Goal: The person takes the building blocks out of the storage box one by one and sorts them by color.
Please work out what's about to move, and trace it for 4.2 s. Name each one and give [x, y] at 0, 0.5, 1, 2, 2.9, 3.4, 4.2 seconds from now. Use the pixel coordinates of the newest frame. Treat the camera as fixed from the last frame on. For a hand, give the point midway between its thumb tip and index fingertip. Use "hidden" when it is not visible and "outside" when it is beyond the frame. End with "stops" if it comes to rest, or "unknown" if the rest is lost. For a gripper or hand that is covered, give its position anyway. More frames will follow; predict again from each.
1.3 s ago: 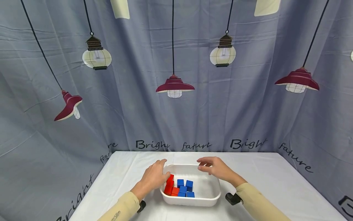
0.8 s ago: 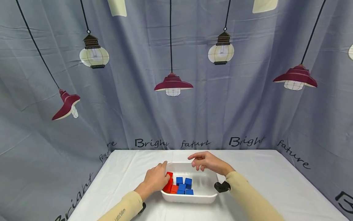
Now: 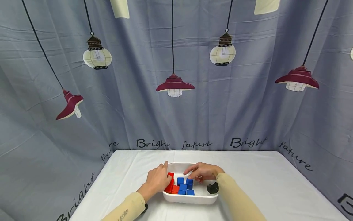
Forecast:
blue cube block: [189, 184] [189, 183] [189, 184] [189, 182] [188, 181] [188, 177] [199, 164]
right hand: [191, 176] [193, 182] [193, 184] [193, 183] [193, 181] [193, 177] [205, 165]

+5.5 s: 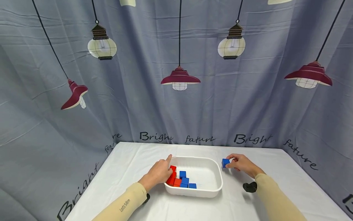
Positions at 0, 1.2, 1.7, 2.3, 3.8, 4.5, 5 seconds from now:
right hand: [230, 163] [230, 166] [230, 166] [230, 166] [227, 156] [218, 151] [209, 154]

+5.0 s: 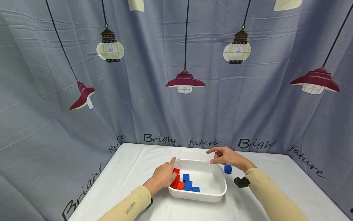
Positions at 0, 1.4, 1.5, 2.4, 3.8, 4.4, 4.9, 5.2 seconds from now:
right hand: [213, 158] [194, 170] [193, 171] [192, 175] [193, 177] stops

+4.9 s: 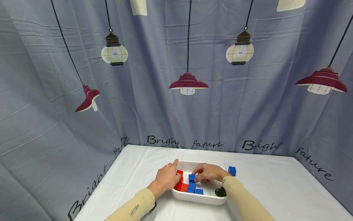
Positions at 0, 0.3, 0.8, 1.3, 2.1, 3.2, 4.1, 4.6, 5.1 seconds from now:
blue cube block: [192, 178] [193, 178] [196, 173] [206, 164] [226, 158] [241, 165] [239, 172] stops
right hand: [198, 179] [198, 179] [201, 173] [212, 164] [232, 156] [248, 165] [245, 172] stops

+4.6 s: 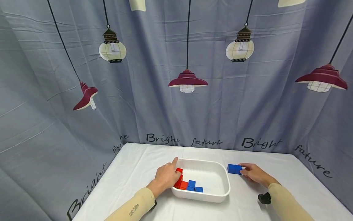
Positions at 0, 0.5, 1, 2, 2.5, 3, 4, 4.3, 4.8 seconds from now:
right hand: [244, 169] [243, 169] [238, 163] [217, 166] [209, 172] [204, 177] [202, 185] stops

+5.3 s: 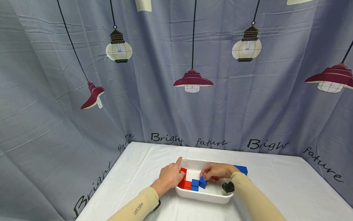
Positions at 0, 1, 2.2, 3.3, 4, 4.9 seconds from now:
blue cube block: [203, 182] [200, 179] [201, 178] [217, 159] [234, 156] [251, 164]
right hand: [207, 180] [205, 179] [207, 177] [222, 158] [239, 156] [256, 164]

